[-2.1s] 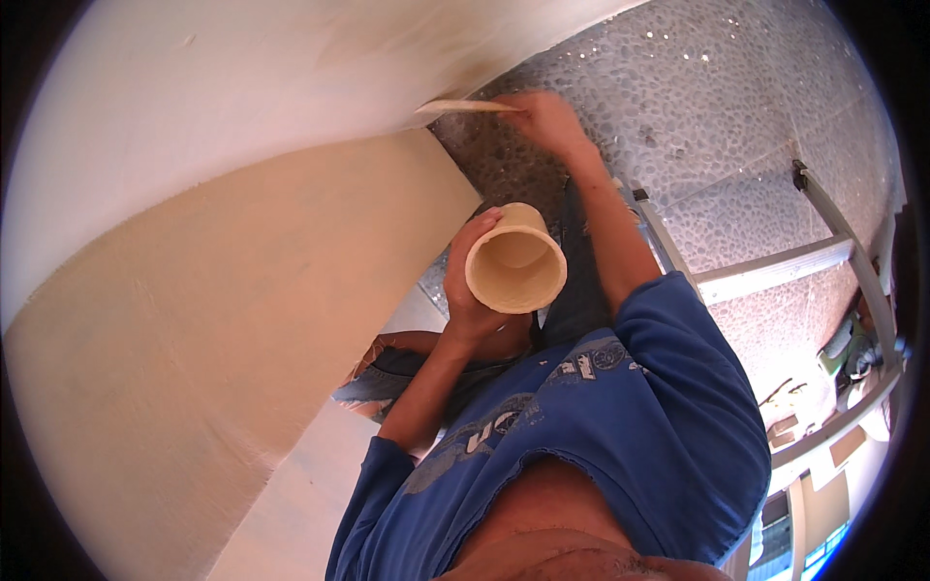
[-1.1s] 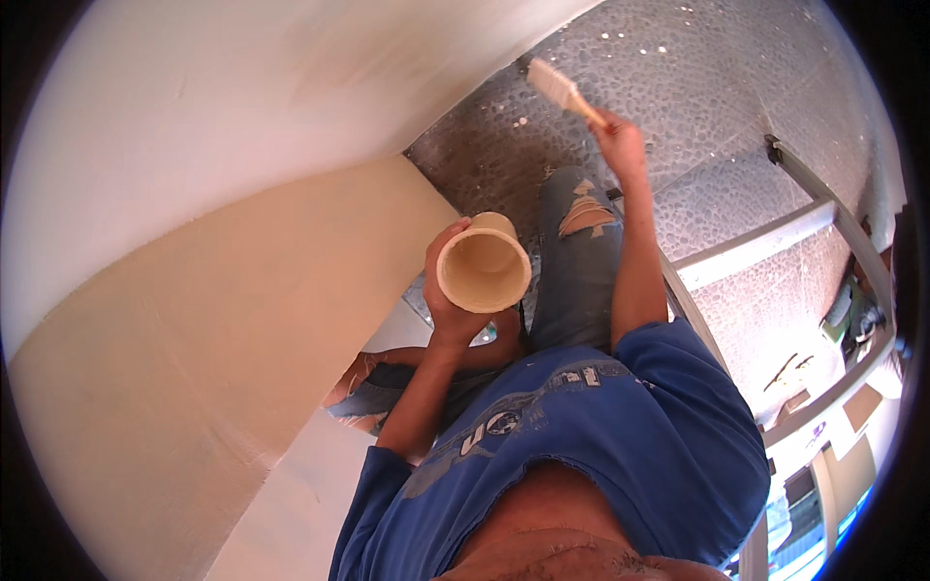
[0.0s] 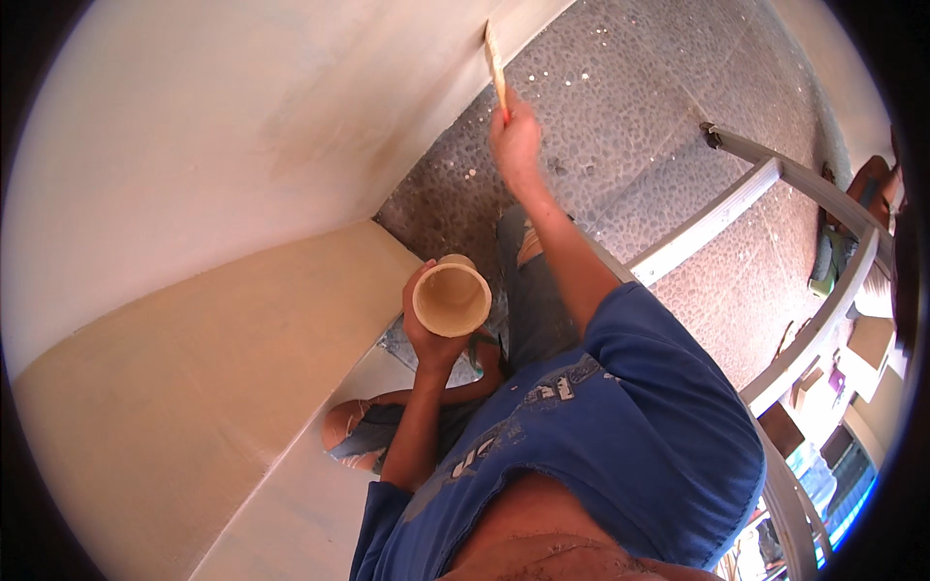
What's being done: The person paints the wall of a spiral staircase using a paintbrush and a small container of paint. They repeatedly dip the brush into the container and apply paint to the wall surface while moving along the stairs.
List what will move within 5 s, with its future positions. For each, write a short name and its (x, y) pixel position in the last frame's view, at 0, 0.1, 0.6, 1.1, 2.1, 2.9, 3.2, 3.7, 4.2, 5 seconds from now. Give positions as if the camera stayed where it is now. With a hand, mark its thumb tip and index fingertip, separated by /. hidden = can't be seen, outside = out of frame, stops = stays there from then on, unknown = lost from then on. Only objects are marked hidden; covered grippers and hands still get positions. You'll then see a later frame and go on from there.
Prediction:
wooden paintbrush with orange tip: (497, 70) (463, 100) (419, 231) (590, 11) (477, 10) outside outside outside (367, 181) (367, 182)
right hand: (497, 109)/(504, 85) (468, 148)/(474, 120) (454, 253)/(442, 227) (593, 47)/(601, 29) (492, 61)/(496, 30) outside outside (521, 30)/(527, 0) (426, 212)/(409, 185) (409, 181)/(394, 167)

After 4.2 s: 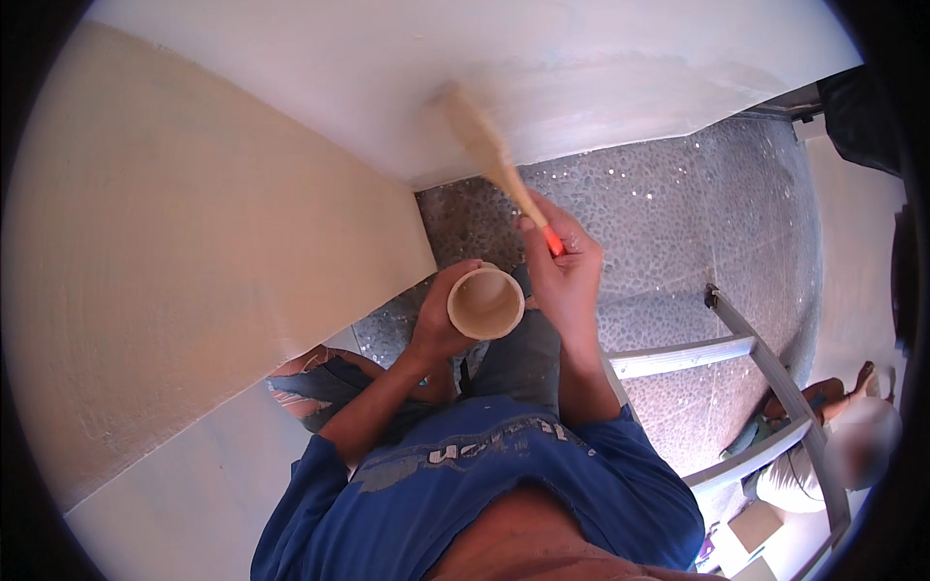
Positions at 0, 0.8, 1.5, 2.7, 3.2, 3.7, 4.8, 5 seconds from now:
wooden paintbrush with orange tip: (498, 164) (463, 162) (571, 192) (622, 159) (592, 168) (529, 174) (689, 246) (654, 229)
small plastic paint cup: (485, 302) (488, 302) (490, 307) (486, 310) (484, 307) (471, 309) (501, 278) (500, 291)
left hand: (498, 319)/(478, 266) (498, 318)/(479, 266) (499, 323)/(482, 271) (497, 328)/(479, 275) (498, 327)/(479, 272) (488, 326)/(462, 269) (515, 304)/(494, 249) (517, 316)/(493, 261)
right hand: (528, 220)/(527, 191) (498, 185)/(492, 166) (588, 218)/(590, 203) (630, 191)/(637, 180) (573, 204)/(592, 187) (519, 216)/(532, 190) (673, 295)/(691, 272) (655, 279)/(667, 252)

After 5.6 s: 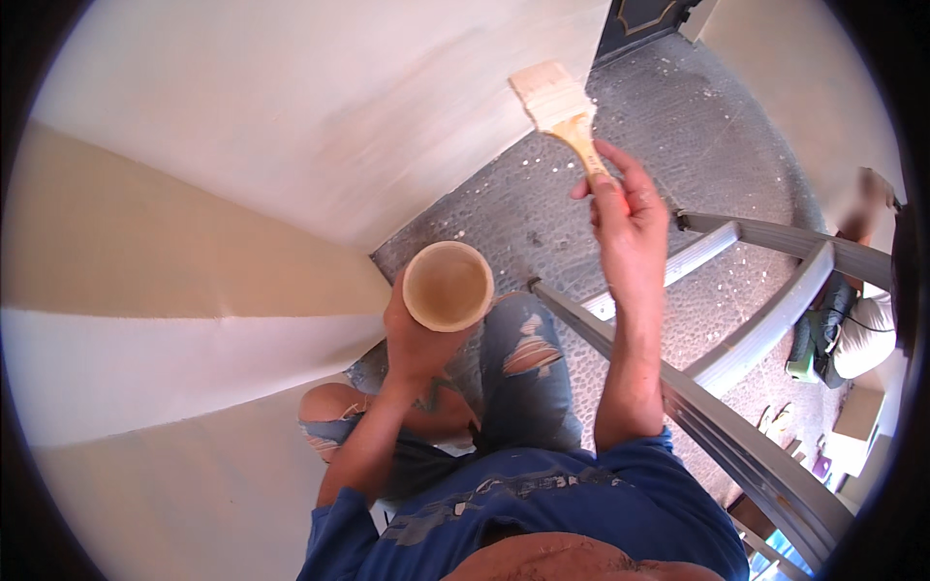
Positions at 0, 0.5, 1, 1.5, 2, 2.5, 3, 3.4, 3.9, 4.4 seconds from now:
wooden paintbrush with orange tip: (570, 125) (588, 113) (604, 114) (586, 111) (626, 106) (624, 112) (614, 115) (595, 121) (580, 128) (555, 144)
small plastic paint cup: (448, 286) (460, 243) (456, 243) (452, 249) (492, 224) (488, 231) (491, 229) (481, 231) (476, 223) (470, 225)
left hand: (484, 308)/(439, 261) (497, 275)/(450, 217) (487, 273)/(443, 220) (486, 283)/(445, 227) (523, 267)/(479, 204) (513, 272)/(474, 205) (511, 272)/(474, 207) (499, 269)/(463, 208) (492, 257)/(454, 202) (488, 257)/(450, 204)
right hand: (597, 180)/(596, 147) (600, 172)/(604, 137) (618, 161)/(616, 135) (605, 160)/(603, 134) (643, 150)/(641, 130) (648, 153)/(647, 135) (645, 154)/(642, 136) (630, 160)/(625, 162) (648, 160)/(650, 148) (648, 130)/(634, 127)

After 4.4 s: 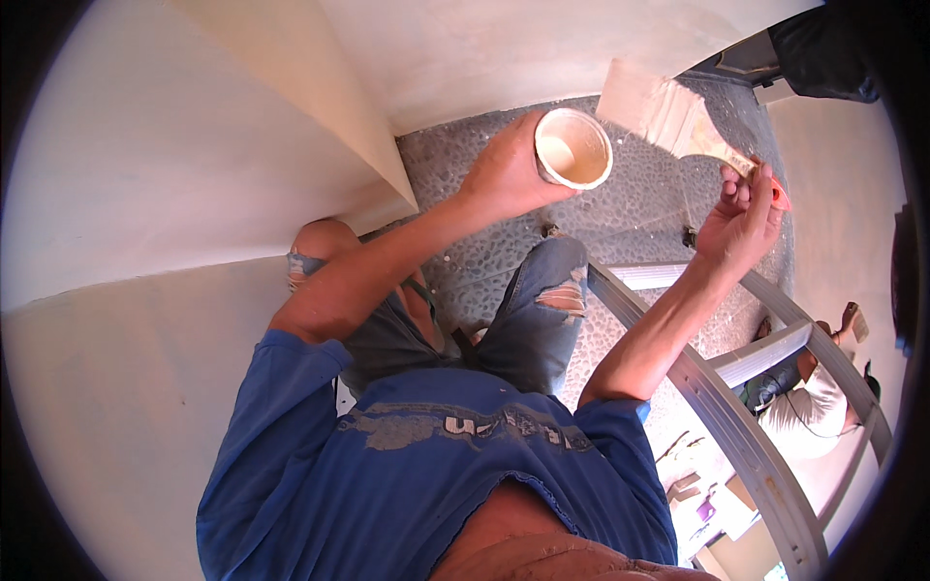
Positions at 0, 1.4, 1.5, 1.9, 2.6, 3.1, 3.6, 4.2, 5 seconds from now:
wooden paintbrush with orange tip: (689, 131) (604, 140) (600, 141) (636, 143) (650, 150) (635, 158) (616, 155) (616, 151) (639, 141)
small plastic paint cup: (573, 150) (571, 156) (574, 159) (573, 152) (564, 135) (552, 125) (541, 118) (539, 113) (541, 99)
left hand: (576, 187)/(561, 121) (578, 188)/(564, 126) (578, 189)/(564, 127) (579, 187)/(562, 120) (574, 170)/(551, 104) (563, 161)/(537, 99) (560, 153)/(537, 94) (559, 148)/(532, 92) (562, 137)/(525, 79)
right hand: (766, 172)/(755, 162) (616, 117)/(623, 122) (611, 118)/(617, 120) (693, 124)/(692, 119) (714, 185)/(705, 172) (667, 211)/(679, 204) (630, 211)/(631, 190) (631, 209)/(634, 185) (649, 202)/(645, 180)

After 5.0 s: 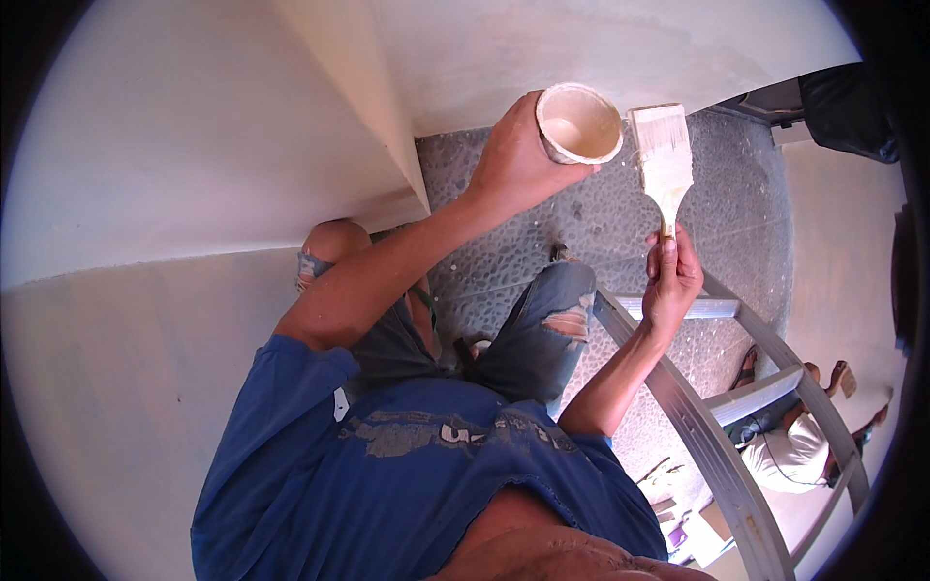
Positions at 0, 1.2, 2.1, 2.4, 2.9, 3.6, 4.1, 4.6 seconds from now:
wooden paintbrush with orange tip: (666, 177) (496, 71) (496, 98) (461, 71) (560, 90) (541, 84) (469, 98) (512, 81)
small plastic paint cup: (578, 125) (600, 155) (606, 166) (611, 168) (614, 178) (610, 181) stops
left hand: (594, 166)/(564, 101) (602, 199)/(585, 121) (600, 206)/(589, 125) (604, 204)/(600, 126) (608, 222)/(602, 131) (602, 220)/(602, 133) (602, 227)/(603, 139) (603, 229)/(604, 141)
right hand: (668, 239)/(666, 216) (532, 114)/(532, 95) (559, 139)/(556, 124) (505, 97)/(499, 84) (594, 137)/(586, 120) (573, 122)/(571, 107) (512, 129)/(511, 114) (544, 107)/(542, 94)

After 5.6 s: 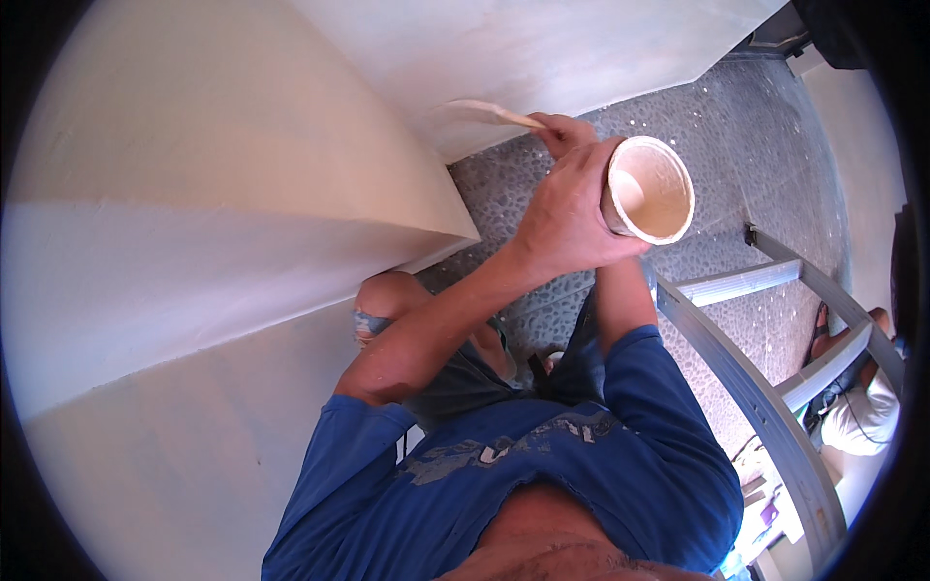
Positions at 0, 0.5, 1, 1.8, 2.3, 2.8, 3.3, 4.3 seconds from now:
wooden paintbrush with orange tip: (500, 115) (588, 105) (462, 92) (605, 30) (636, 45) (567, 5) (727, 21) outside
small plastic paint cup: (648, 190) (651, 194) (645, 189) (633, 194) (625, 191) (632, 200) (641, 206) (654, 214)
left hand: (648, 235)/(630, 145) (652, 241)/(637, 143) (646, 231)/(624, 136) (638, 239)/(626, 149) (634, 228)/(622, 152) (639, 242)/(631, 166) (641, 249)/(631, 158) (649, 257)/(644, 164)
right hand: (533, 130)/(529, 118) (622, 136)/(617, 126) (508, 106)/(500, 90) (647, 52)/(642, 42) (677, 73)/(673, 58) (616, 21)/(605, 6) (758, 53)/(759, 46) (661, 11)/outside

